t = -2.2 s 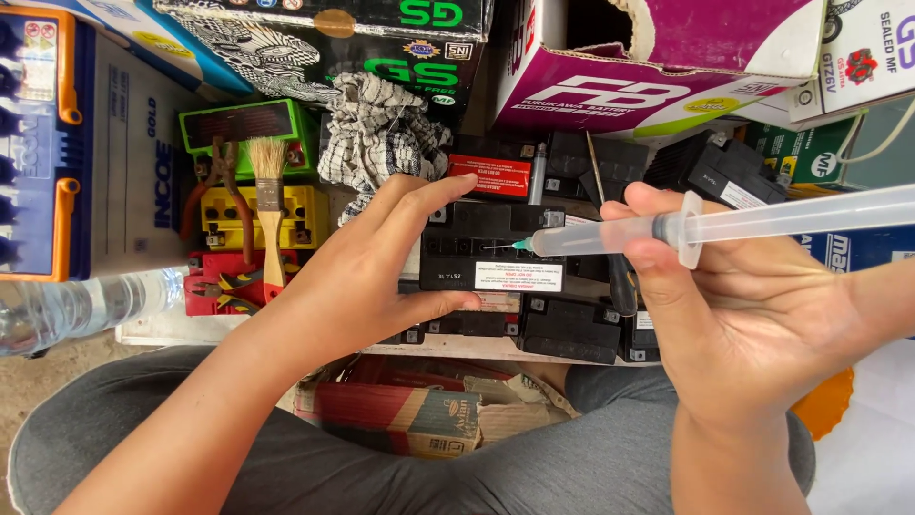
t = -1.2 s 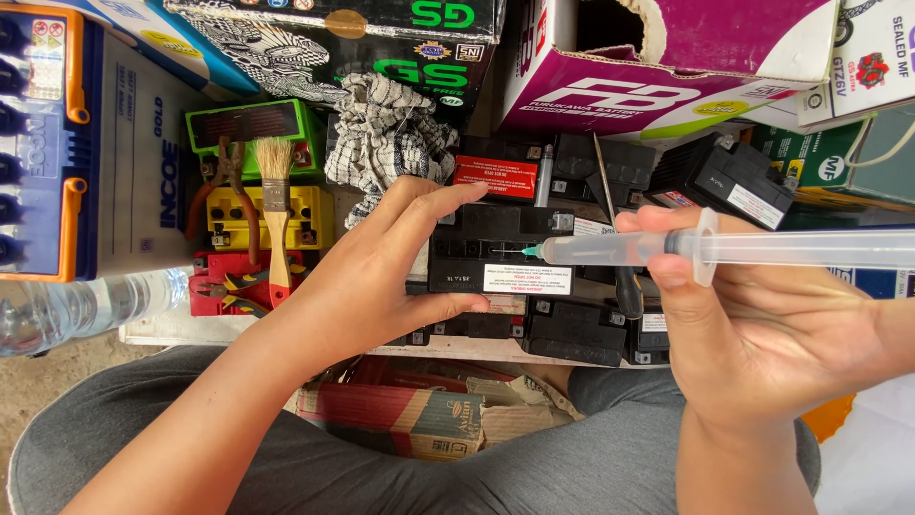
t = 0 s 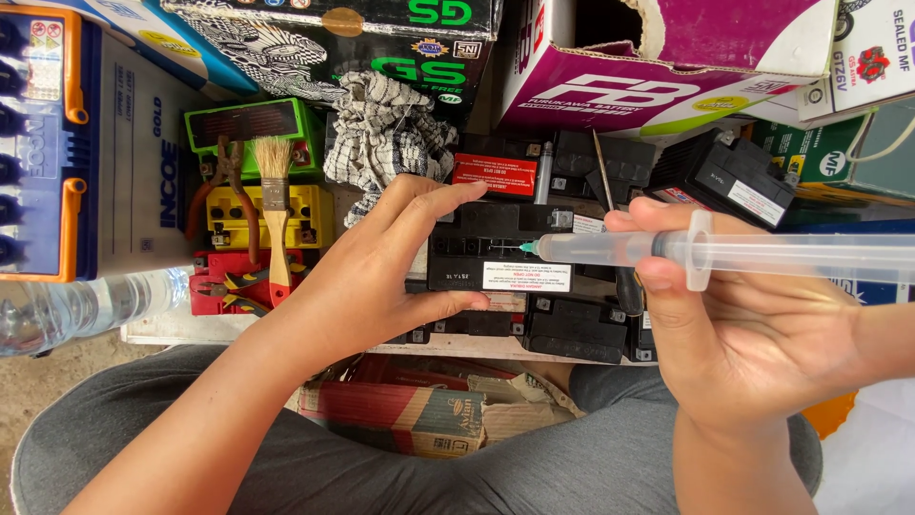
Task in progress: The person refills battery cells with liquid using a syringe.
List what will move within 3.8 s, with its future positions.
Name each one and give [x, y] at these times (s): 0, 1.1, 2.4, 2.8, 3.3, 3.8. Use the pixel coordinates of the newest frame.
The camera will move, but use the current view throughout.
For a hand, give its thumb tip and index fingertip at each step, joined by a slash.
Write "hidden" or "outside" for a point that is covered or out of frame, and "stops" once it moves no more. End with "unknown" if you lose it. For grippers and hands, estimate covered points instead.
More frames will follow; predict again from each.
clear plastic syringe with needle: [679, 249] [715, 240] [709, 253] [709, 253] [697, 246] [677, 253]
right hand: [656, 250]/[767, 226] [693, 230]/outside [699, 251]/[906, 266] [701, 252]/[897, 281] [683, 234]/[898, 214] [670, 257]/[668, 228]

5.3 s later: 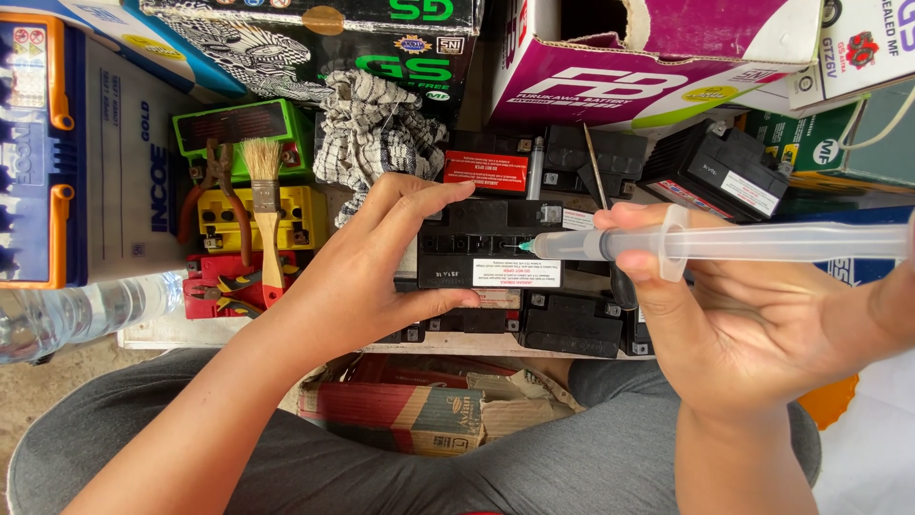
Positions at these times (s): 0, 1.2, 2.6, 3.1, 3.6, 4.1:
right hand: [648, 237]/[910, 235] [649, 245]/[871, 245] [649, 250]/[825, 235] [649, 252]/[818, 244] [648, 262]/[803, 237] [647, 255]/[782, 235]

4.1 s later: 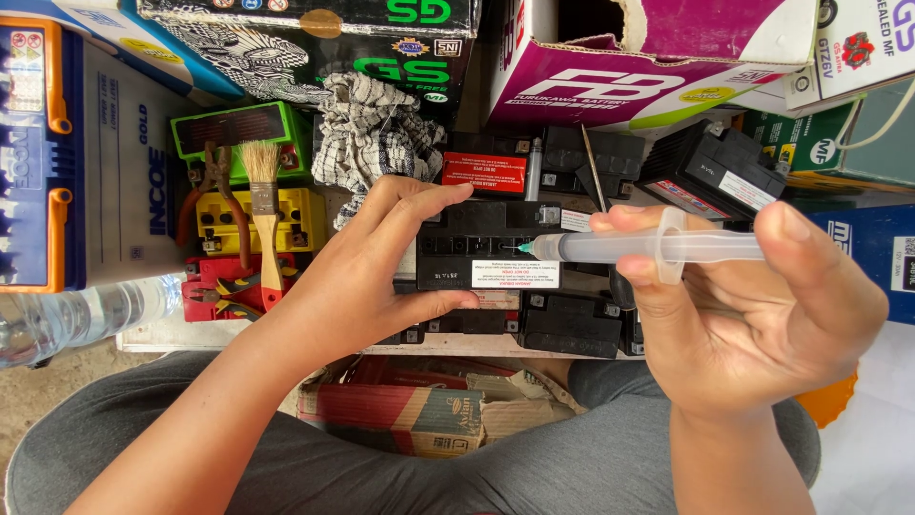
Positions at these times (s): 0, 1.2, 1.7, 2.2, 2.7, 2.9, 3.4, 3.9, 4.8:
clear plastic syringe with needle: [652, 246] [632, 202] [624, 234] [607, 240] [596, 241] [604, 234] [610, 247] stops
right hand: [646, 256]/[779, 236] [606, 215]/[788, 110] [604, 244]/[726, 188] [593, 247]/[690, 204] [586, 248]/[665, 199] [584, 248]/[689, 188] [601, 247]/[689, 215] [595, 247]/[660, 213] [599, 244]/[646, 214]

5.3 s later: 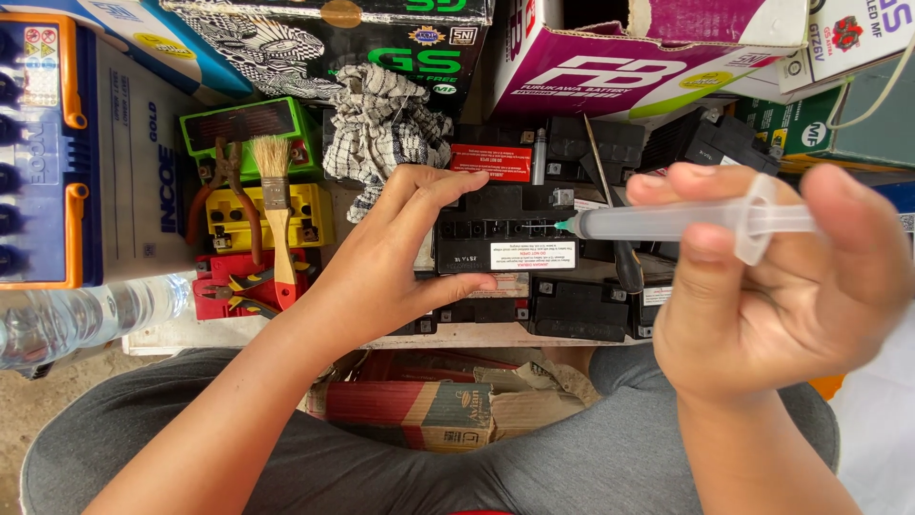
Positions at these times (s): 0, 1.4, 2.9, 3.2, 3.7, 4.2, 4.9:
clear plastic syringe with needle: [708, 222] [626, 226] [695, 140] [663, 106] [586, 118] [591, 127] [582, 133]
right hand: [716, 226]/[836, 181] [629, 234]/[684, 196] [721, 160]/[794, 51] [755, 66]/outside [641, 92]/[593, 40] [646, 110]/[599, 72] [628, 122]/[592, 107]

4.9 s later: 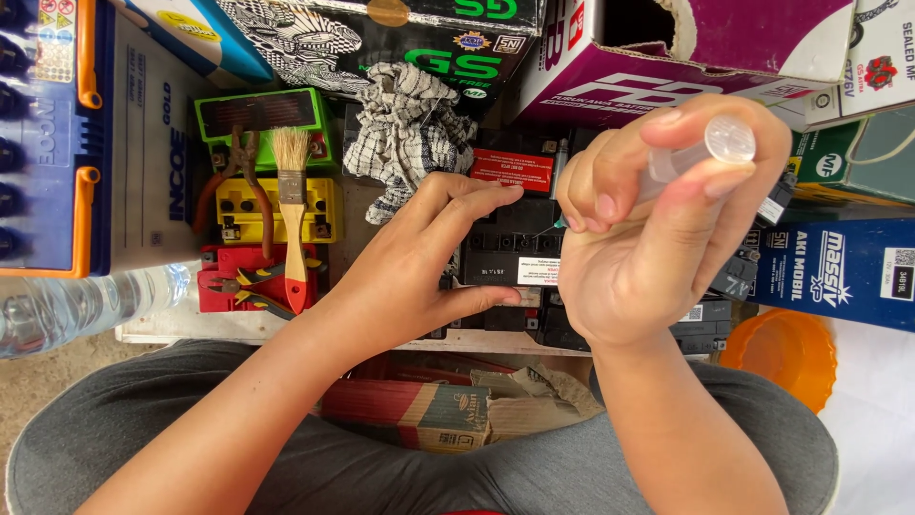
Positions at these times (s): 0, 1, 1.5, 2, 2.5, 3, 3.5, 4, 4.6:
clear plastic syringe with needle: [658, 170] [699, 182] [647, 191] [663, 195] [661, 204] [690, 191] [655, 202] [649, 215] [649, 217]
right hand: [720, 169]/[665, 142] [802, 179]/[714, 157] [715, 182]/[640, 169] [756, 191]/[661, 162] [756, 207]/[650, 184] [796, 190]/[690, 169] [766, 157]/[636, 215] [710, 187]/[633, 237] [684, 194]/[625, 237]

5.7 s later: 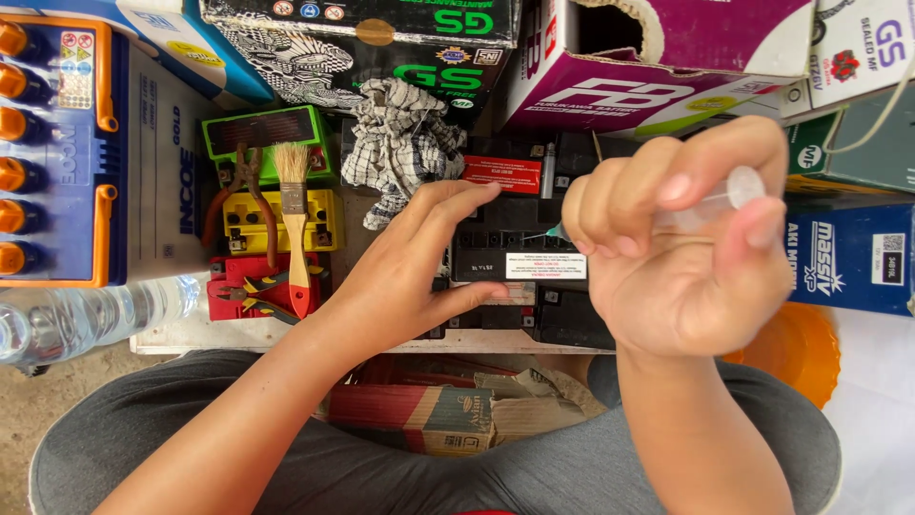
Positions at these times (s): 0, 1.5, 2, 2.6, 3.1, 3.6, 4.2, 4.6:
clear plastic syringe with needle: [672, 210] [888, 434] [833, 396] [819, 381] [803, 365] [798, 362] [790, 351] [782, 345]
left hand: [507, 294]/[495, 187] [827, 468]/[871, 447] [790, 420]/[804, 400] [801, 395]/[792, 387] [783, 366]/[787, 356] [773, 357]/[783, 349] [756, 350]/[774, 348] [744, 346]/[761, 342]
right hand: [762, 207]/[682, 200] [839, 435]/[889, 423] [808, 402]/[833, 395] [795, 393]/[813, 377] [779, 370]/[797, 359] [773, 367]/[791, 355] [764, 363]/[782, 346] [759, 358]/[776, 342]

